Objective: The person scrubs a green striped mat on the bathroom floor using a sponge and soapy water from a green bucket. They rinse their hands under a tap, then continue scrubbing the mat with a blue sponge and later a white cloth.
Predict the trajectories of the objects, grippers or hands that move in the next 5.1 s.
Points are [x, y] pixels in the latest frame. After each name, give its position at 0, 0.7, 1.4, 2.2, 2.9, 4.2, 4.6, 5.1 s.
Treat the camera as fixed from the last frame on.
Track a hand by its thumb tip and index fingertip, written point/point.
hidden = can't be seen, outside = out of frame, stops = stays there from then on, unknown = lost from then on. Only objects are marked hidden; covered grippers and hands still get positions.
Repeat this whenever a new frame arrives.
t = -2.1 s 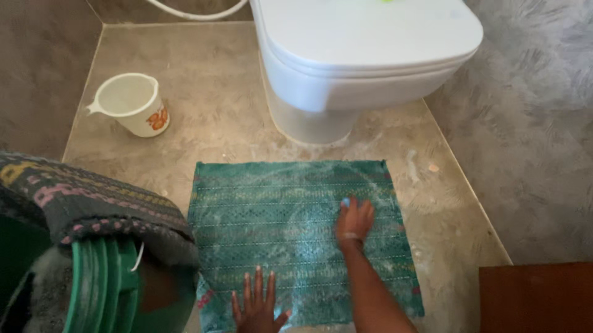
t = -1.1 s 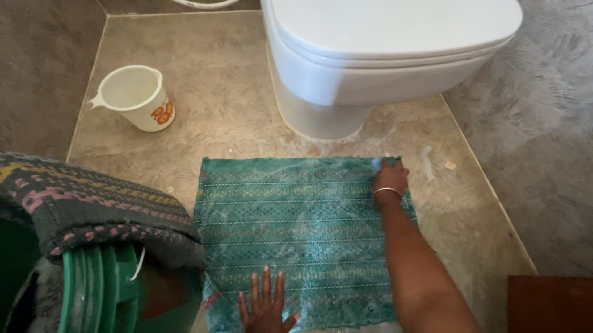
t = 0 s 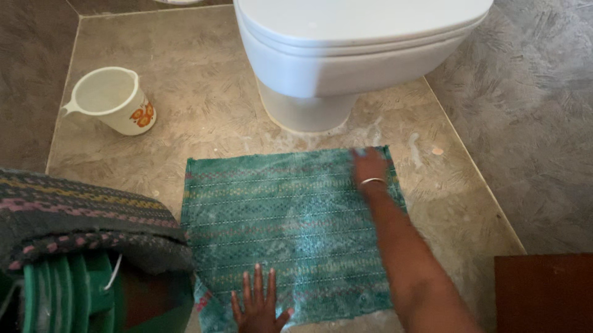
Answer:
blue soap bar: [359, 154] [400, 187] [412, 228] [293, 203] [236, 222] [246, 232] stops
right hand: [359, 163]/[356, 154] [394, 190]/[397, 179] [405, 235]/[413, 225] [299, 205]/[302, 201] [241, 234]/[234, 221] [286, 229]/[278, 212] [278, 229]/[267, 214] [307, 219]/[295, 205]

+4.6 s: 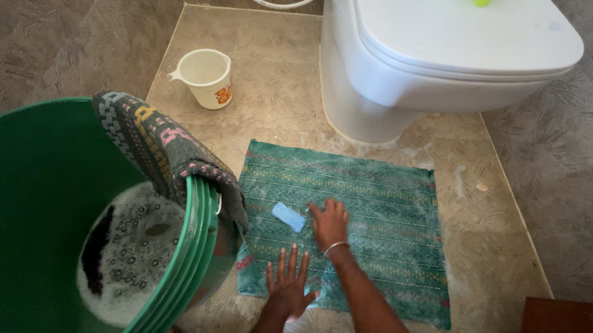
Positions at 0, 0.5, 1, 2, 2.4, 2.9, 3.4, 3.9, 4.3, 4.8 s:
blue soap bar: [288, 216] [288, 216] [288, 216] [303, 210] [308, 211] [388, 221] [321, 238] [413, 240] [397, 215] [314, 201]
right hand: [316, 220]/[310, 204] [344, 218]/[336, 203] [358, 213]/[358, 198] [309, 214]/[309, 210] [307, 220]/[314, 207] [385, 226]/[396, 225] [323, 251]/[334, 239] [405, 248]/[419, 246] [399, 222]/[412, 219] [317, 212]/[324, 197]

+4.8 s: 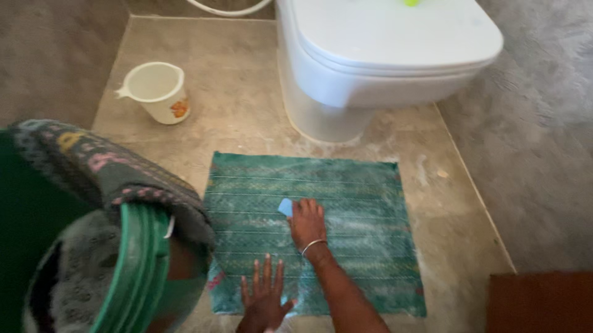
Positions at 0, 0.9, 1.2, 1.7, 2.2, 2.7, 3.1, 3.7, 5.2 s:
blue soap bar: [287, 208] [399, 206] [386, 239] [393, 258] [397, 261] [372, 194] [262, 204] [295, 217] outside
left hand: [299, 302]/[281, 261] [298, 301]/[282, 260] [299, 300]/[282, 260] [299, 300]/[284, 260] [302, 301]/[286, 261] [305, 290]/[285, 256] [302, 300]/[285, 262] [303, 296]/[288, 258] unknown
right hand: [291, 218]/[297, 203] [392, 212]/[402, 213] [378, 250]/[389, 247] [386, 268]/[399, 267] [395, 269]/[409, 266] [374, 203]/[383, 199] [269, 214]/[274, 207] [294, 215]/[290, 218] outside

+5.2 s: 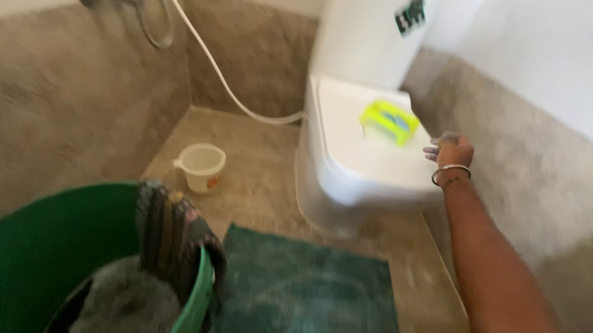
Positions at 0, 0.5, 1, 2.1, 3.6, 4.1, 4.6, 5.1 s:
green striped mat: [306, 294] [306, 294] [309, 322] [332, 327] outside stops
right hand: [439, 142]/[441, 137] [391, 318]/[403, 316] outside [439, 323]/[448, 324] [398, 308]/[392, 294] [385, 310]/[384, 296] [398, 287]/[393, 246] [392, 279]/[395, 234]

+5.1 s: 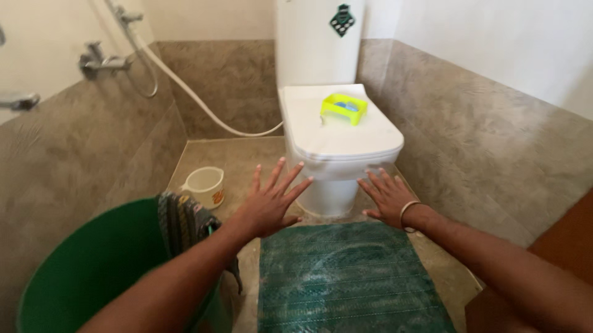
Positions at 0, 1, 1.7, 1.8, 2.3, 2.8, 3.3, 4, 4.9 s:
left hand: [301, 222]/[310, 179] [300, 193]/[298, 155] [301, 190]/[300, 150] [303, 193]/[304, 152] [297, 187]/[288, 141] [300, 187]/[296, 145] [294, 191]/[295, 150] [295, 194]/[296, 153] outside/[285, 330]
right hand: [364, 212]/[360, 178] [351, 185]/[354, 148] [355, 195]/[355, 159] [355, 193]/[356, 157] [348, 188]/[351, 153] [354, 189]/[355, 155] [350, 189]/[349, 153] [351, 192]/[349, 158] [321, 324]/[312, 308]

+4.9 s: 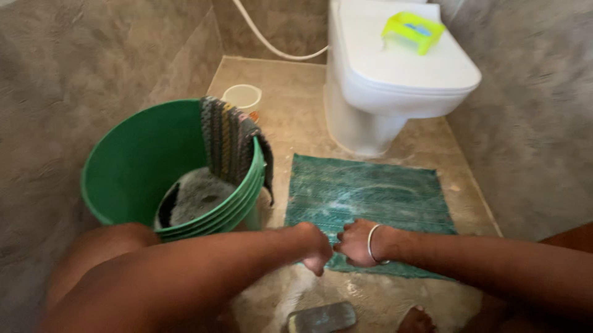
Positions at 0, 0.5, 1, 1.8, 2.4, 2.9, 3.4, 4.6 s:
white-grey scrub brush: [322, 318] [322, 318] [322, 318] [308, 301] [297, 183] [289, 225] [302, 197] [299, 197]
left hand: [318, 275]/[315, 261] [312, 246]/[318, 229] [306, 259]/[304, 247] [288, 271]/[293, 255] [298, 279]/[296, 259] [301, 281]/[295, 259] [301, 288]/[294, 265] [303, 294]/[294, 266]
right hand: [353, 262]/[344, 247] [386, 215]/[378, 197] [364, 258]/[364, 244] [329, 313]/[316, 298] [308, 226]/[305, 206] [310, 230]/[305, 209] [310, 237]/[306, 222] [312, 219]/[310, 204]

